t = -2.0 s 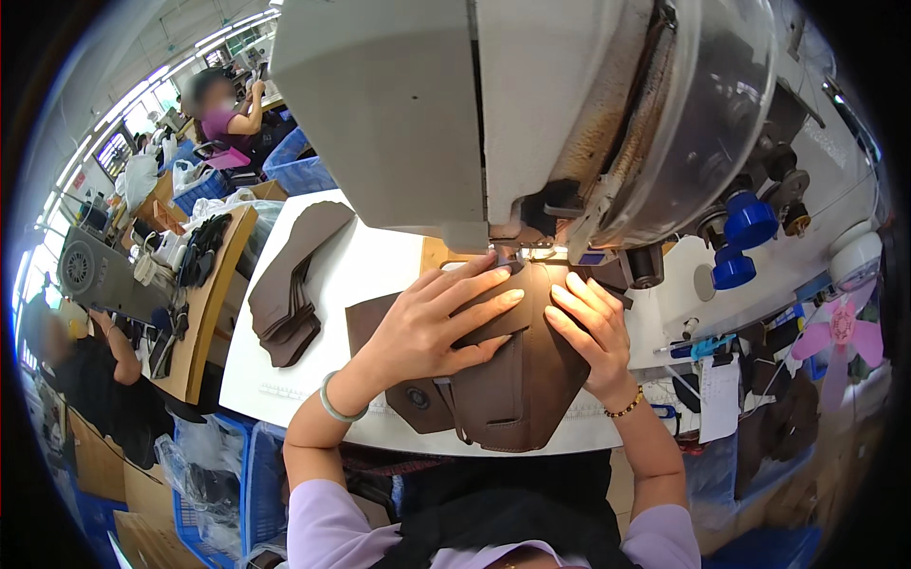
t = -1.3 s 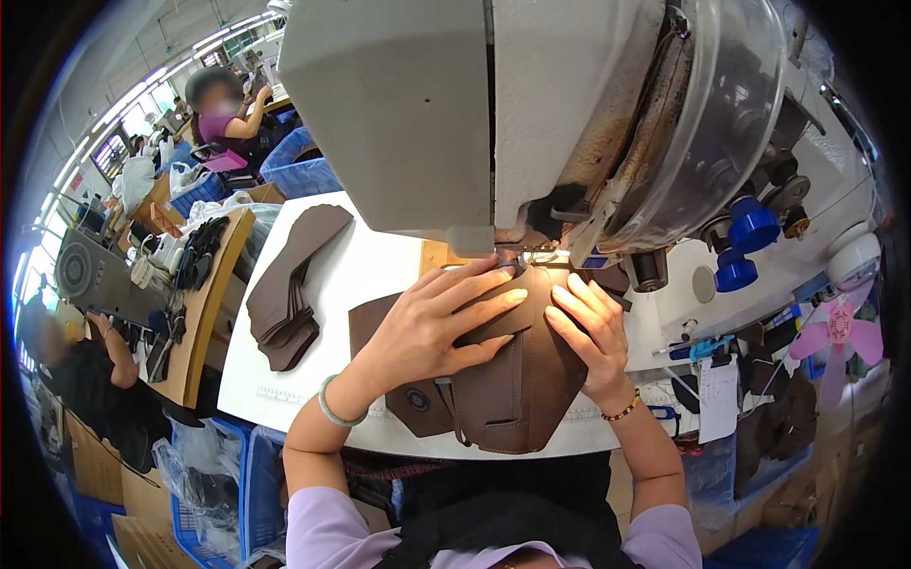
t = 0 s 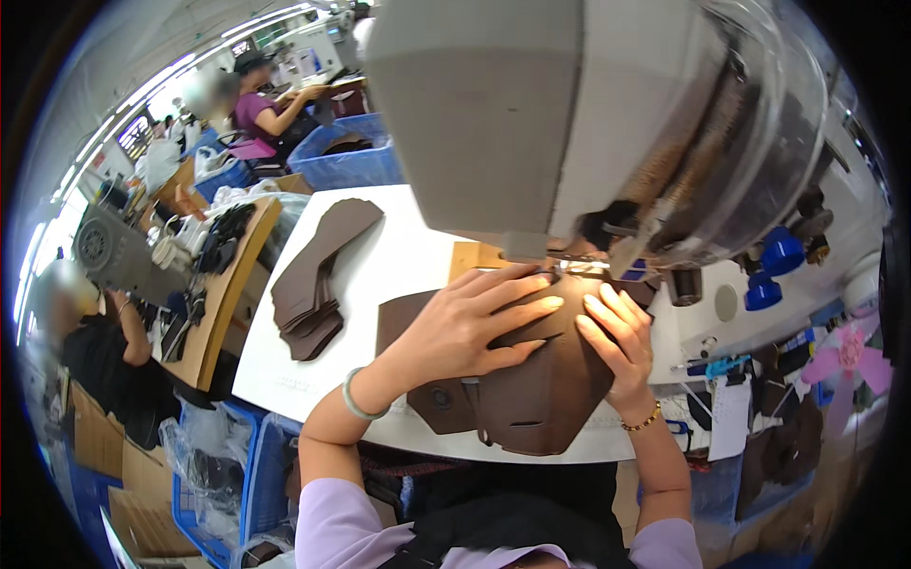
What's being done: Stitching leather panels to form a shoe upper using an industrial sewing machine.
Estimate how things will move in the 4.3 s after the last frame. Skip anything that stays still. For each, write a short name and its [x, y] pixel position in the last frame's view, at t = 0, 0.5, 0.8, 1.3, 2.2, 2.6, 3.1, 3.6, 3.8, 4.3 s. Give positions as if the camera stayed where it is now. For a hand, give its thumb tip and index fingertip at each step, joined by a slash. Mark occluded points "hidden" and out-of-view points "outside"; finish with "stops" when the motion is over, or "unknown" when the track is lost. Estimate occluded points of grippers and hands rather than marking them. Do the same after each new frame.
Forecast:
right hand: [587, 345]/[580, 318] [589, 337]/[578, 313] [589, 341]/[576, 317] [586, 341]/[576, 317] [583, 344]/[577, 323] [584, 342]/[576, 321] [583, 343]/[575, 319] [580, 340]/[573, 317] [584, 344]/[582, 318] [633, 379]/[649, 335]

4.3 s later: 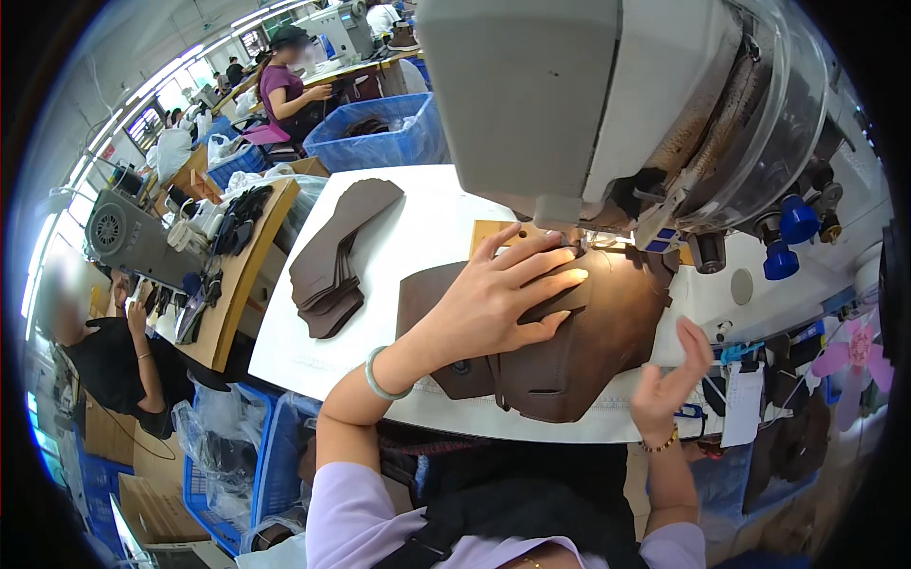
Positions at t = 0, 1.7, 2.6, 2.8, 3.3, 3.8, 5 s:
left hand: [551, 314]/[576, 273] [545, 319]/[575, 293] [542, 315]/[574, 288] [523, 315]/[569, 287] [507, 324]/[566, 296] [504, 322]/[568, 297] [516, 324]/[568, 289]
right hand: [652, 363]/[670, 319] [572, 349]/[561, 325] [572, 347]/[560, 322] [571, 346]/[559, 321] [577, 343]/[566, 320] [577, 342]/[567, 317] [583, 334]/[570, 311]

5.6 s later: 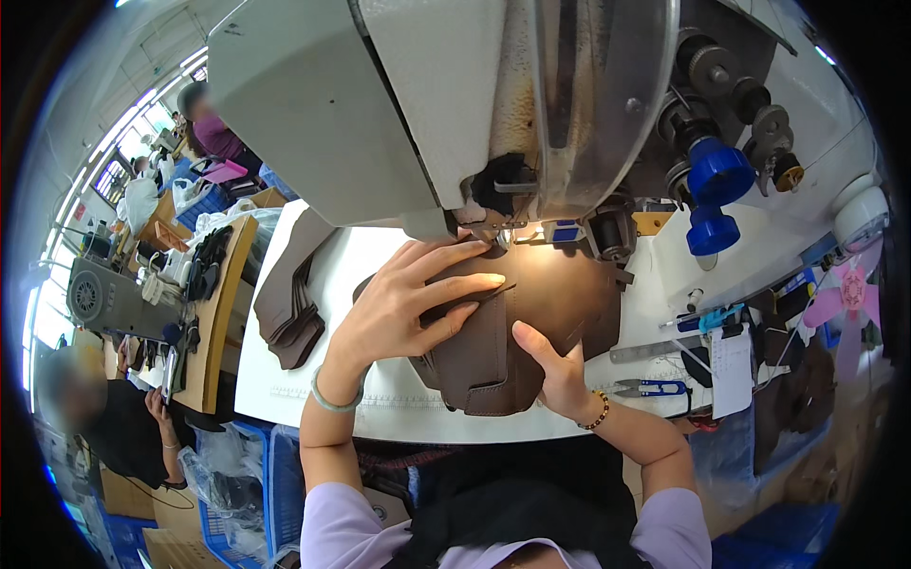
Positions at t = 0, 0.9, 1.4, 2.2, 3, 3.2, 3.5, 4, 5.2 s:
brown leather shoe upper: [505, 319] [503, 319] [504, 317] [502, 312] [503, 310] [502, 309] [502, 306] stops
left hand: [461, 308]/[490, 280] [451, 308]/[493, 288] [458, 311]/[492, 283] [459, 300]/[492, 270] [458, 297]/[489, 266] [459, 295]/[488, 265] [463, 289]/[490, 258] [458, 280]/[482, 256] [455, 274]/[477, 249]
right hand: [519, 327]/[509, 305] [521, 322]/[513, 302] [520, 320]/[511, 303] [520, 310]/[514, 294] [522, 307]/[515, 291] [523, 302]/[516, 287] [526, 299]/[516, 286] [524, 292]/[514, 281] [536, 281]/[520, 281]

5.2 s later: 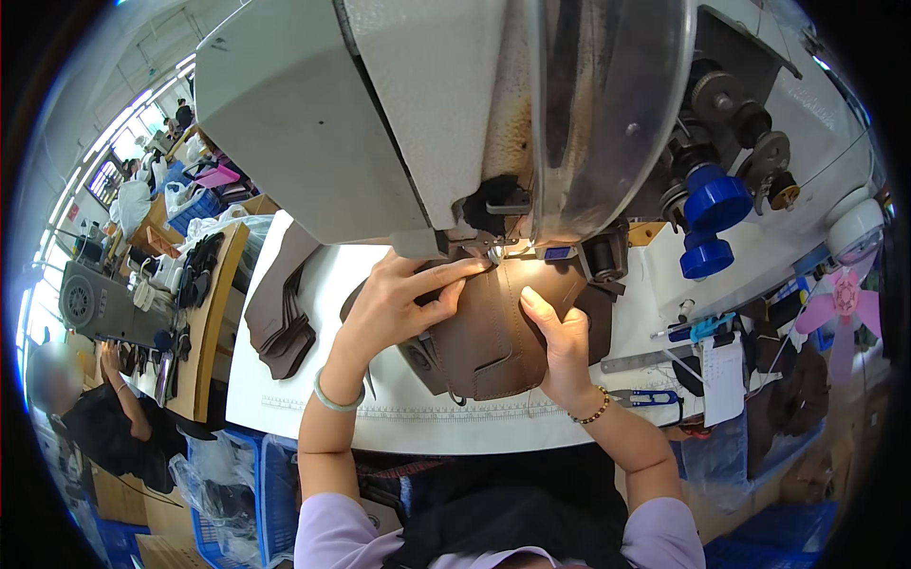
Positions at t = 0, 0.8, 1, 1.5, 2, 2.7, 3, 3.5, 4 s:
brown leather shoe upper: [491, 313] [477, 316] [476, 316] [515, 342] [517, 340] [519, 339] [519, 341] [526, 336] [521, 351]
left hand: [447, 286]/[470, 261] [460, 243]/[461, 230] [451, 244]/[454, 232] [474, 275]/[478, 275] [481, 277]/[481, 283] [481, 267]/[482, 283] [437, 298]/[451, 272] [471, 315]/[483, 276] [468, 331]/[493, 296]
right hand: [529, 293]/[513, 293] [584, 213]/[576, 251] [588, 225]/[569, 253] [578, 317]/[548, 293] [565, 330]/[553, 294] [576, 328]/[556, 282] [578, 328]/[552, 291] [577, 324]/[553, 282] [577, 329]/[556, 280]

